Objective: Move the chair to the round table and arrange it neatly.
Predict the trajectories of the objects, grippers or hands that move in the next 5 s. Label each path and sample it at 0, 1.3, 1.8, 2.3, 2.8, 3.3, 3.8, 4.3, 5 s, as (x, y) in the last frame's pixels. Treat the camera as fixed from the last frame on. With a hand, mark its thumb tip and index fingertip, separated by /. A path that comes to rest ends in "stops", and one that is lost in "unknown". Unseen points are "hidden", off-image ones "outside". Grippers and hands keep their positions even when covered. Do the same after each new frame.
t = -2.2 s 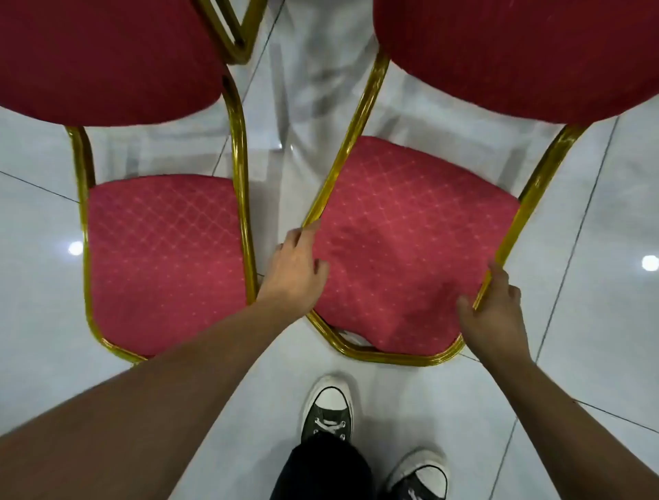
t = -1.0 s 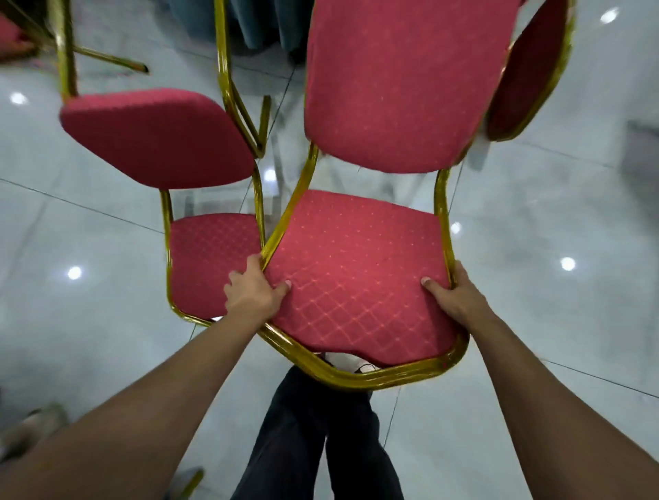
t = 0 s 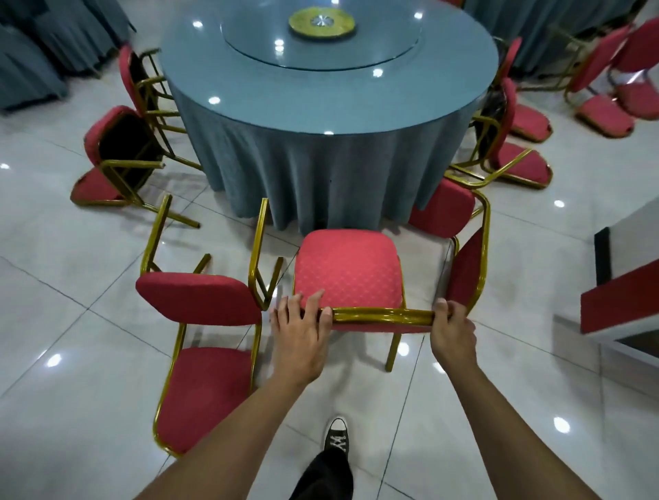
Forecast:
red banquet chair with gold frame: (350, 289) (352, 221) (349, 226) stops
red banquet chair with gold frame: (455, 227) (455, 227) (455, 227) (455, 227) (455, 227) (466, 225) (513, 230) (552, 221) (521, 186)
left hand: (321, 310)/(318, 294) (374, 178)/(363, 172) (469, 193)/(468, 172) (524, 222)/(519, 209) (476, 288)/(469, 275) (478, 300)/(480, 297) (548, 270)/(545, 268) outside (652, 164)/(639, 163)
right hand: (444, 301)/(445, 304) (441, 169)/(444, 173) (513, 196)/(522, 178) (555, 222)/(555, 206) (484, 267)/(494, 260) (507, 260)/(512, 262) (616, 208)/(623, 215) outside outside/(658, 128)

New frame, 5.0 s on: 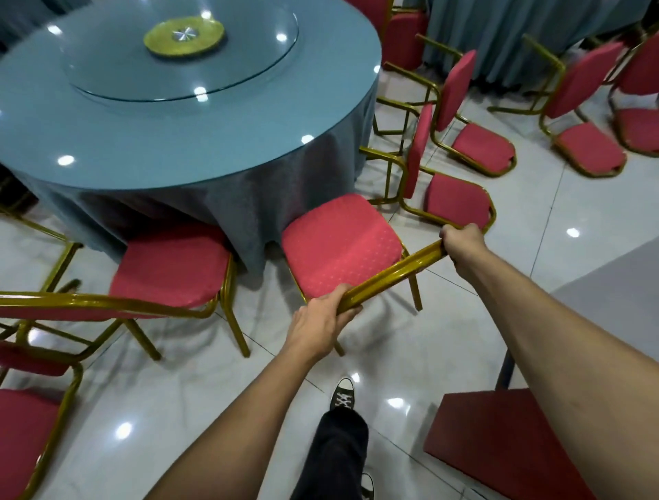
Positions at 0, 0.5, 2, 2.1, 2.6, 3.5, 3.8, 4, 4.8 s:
red banquet chair with gold frame: (353, 261) (332, 247) stops
red banquet chair with gold frame: (432, 183) (432, 183) (432, 183) (432, 183) (432, 183) (417, 203) (416, 205) (432, 194) (423, 147)
left hand: (360, 307)/(354, 298) (369, 232)/(362, 236) (553, 25)/(552, 29) (548, 25)/(546, 29) (535, 63)/(532, 63) (469, 224)/(459, 229) (476, 220)/(467, 227) (505, 202)/(495, 211) (559, 54)/(542, 68)
right hand: (445, 231)/(450, 231) (433, 207)/(436, 216) (569, 27)/(563, 21) (562, 28)/(555, 22) (541, 57)/(532, 56) (469, 187)/(464, 182) (476, 180)/(469, 177) (502, 160)/(493, 159) (528, 41)/(522, 54)

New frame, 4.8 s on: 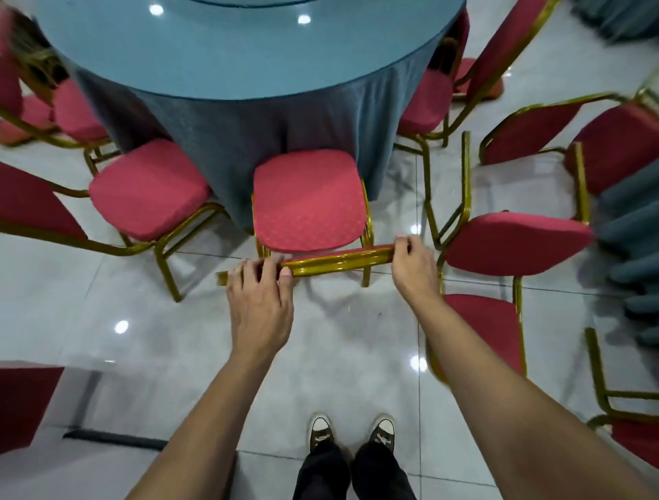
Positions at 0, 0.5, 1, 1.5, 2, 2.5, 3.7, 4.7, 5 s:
red banquet chair with gold frame: (311, 229) (311, 199) (302, 205) (302, 205) (302, 205) (302, 205) (302, 205) (302, 205) hidden
left hand: (278, 267)/(278, 262) (290, 230)/(268, 189) (416, 236)/(417, 208) outside outside outside outside outside outside
right hand: (403, 237)/(397, 245) (385, 204)/(398, 186) (493, 235)/(499, 206) outside outside outside outside outside outside

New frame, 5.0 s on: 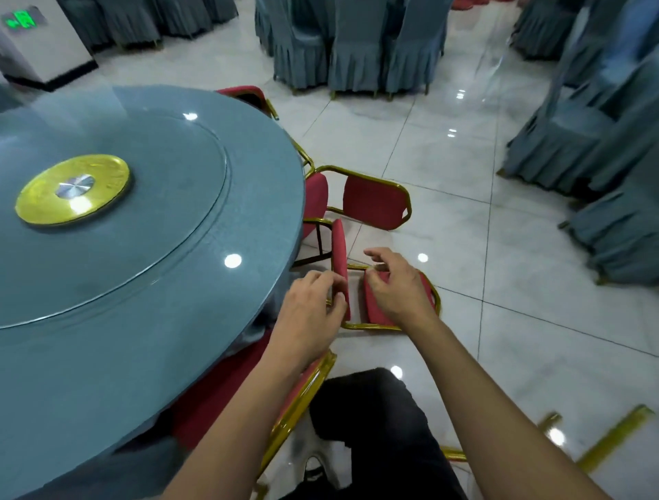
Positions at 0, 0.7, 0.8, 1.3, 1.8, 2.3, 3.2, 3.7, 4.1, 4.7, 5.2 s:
red banquet chair with gold frame: (362, 291) (362, 291) (362, 291) (362, 291) (362, 291) (362, 291) (372, 291) (388, 263) (390, 265) (375, 298) (375, 298)
left hand: (342, 292)/(348, 282) (455, 183)/(454, 179) (452, 174)/(451, 172) (419, 149)/(416, 148) (442, 187)/(435, 189) (443, 273)/(434, 273) (452, 295)/(438, 316) (488, 245)/(489, 252) (492, 223)/(482, 233) (472, 135)/(469, 138) (433, 159)/(426, 159)
right hand: (368, 266)/(365, 248) (479, 167)/(471, 157) (476, 157)/(468, 148) (426, 136)/(416, 132) (427, 174)/(416, 175) (426, 250)/(417, 252) (434, 252)/(436, 250) (463, 192)/(469, 195) (468, 180)/(480, 182) (464, 134)/(458, 139) (421, 148)/(412, 148)

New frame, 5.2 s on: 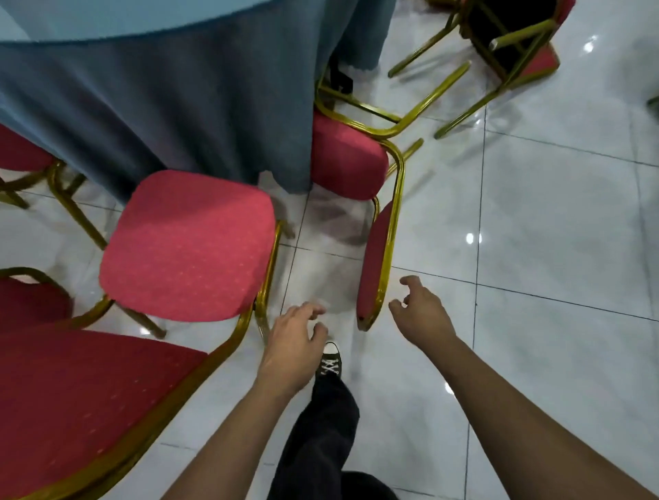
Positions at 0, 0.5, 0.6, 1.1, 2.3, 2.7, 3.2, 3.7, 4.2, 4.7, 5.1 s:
red banquet chair with gold frame: (366, 191) (371, 198) (370, 198) (387, 185) (449, 171) (429, 177) (420, 180) stops
left hand: (321, 320)/(327, 305) (347, 300)/(352, 293) (349, 304)/(353, 298) (417, 315)/(405, 265) outside outside outside outside outside outside outside
right hand: (391, 297)/(401, 280) (379, 281)/(387, 281) (383, 281)/(388, 281) (435, 212)/(444, 221) outside outside outside outside outside outside outside

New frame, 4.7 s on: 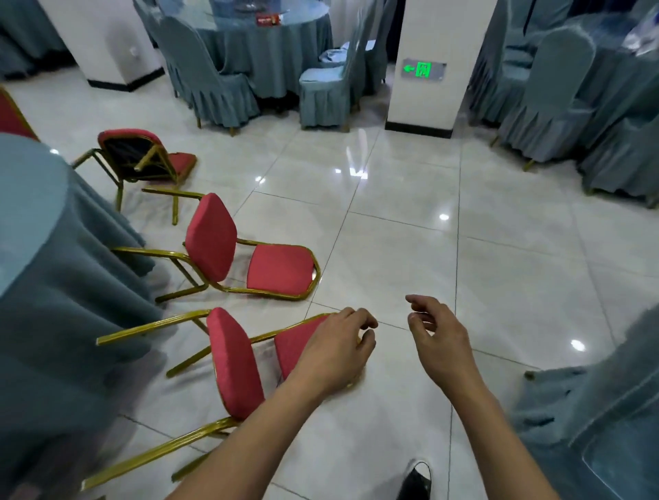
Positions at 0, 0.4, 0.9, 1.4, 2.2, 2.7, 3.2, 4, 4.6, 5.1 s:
red banquet chair with gold frame: (255, 363) (255, 363) (255, 363) (255, 363) (280, 370) (266, 353) (234, 330) (171, 346) (175, 364) (175, 364)
left hand: (374, 325)/(379, 319) (358, 244)/(356, 241) (287, 233)/(284, 234) (323, 299)/(315, 301) (340, 370)/(332, 387) (340, 343)/(337, 361) (289, 262)/(288, 279) (191, 261)/(189, 272) (259, 186)/(253, 189) (296, 218)/(289, 220)
right hand: (413, 313)/(405, 295) (372, 232)/(361, 222) (301, 223)/(288, 220) (308, 252)/(299, 257) (315, 323)/(311, 319) (312, 276)/(304, 275) (278, 243)/(283, 249) (211, 236)/(202, 233) (264, 175)/(250, 171) (291, 197)/(282, 197)

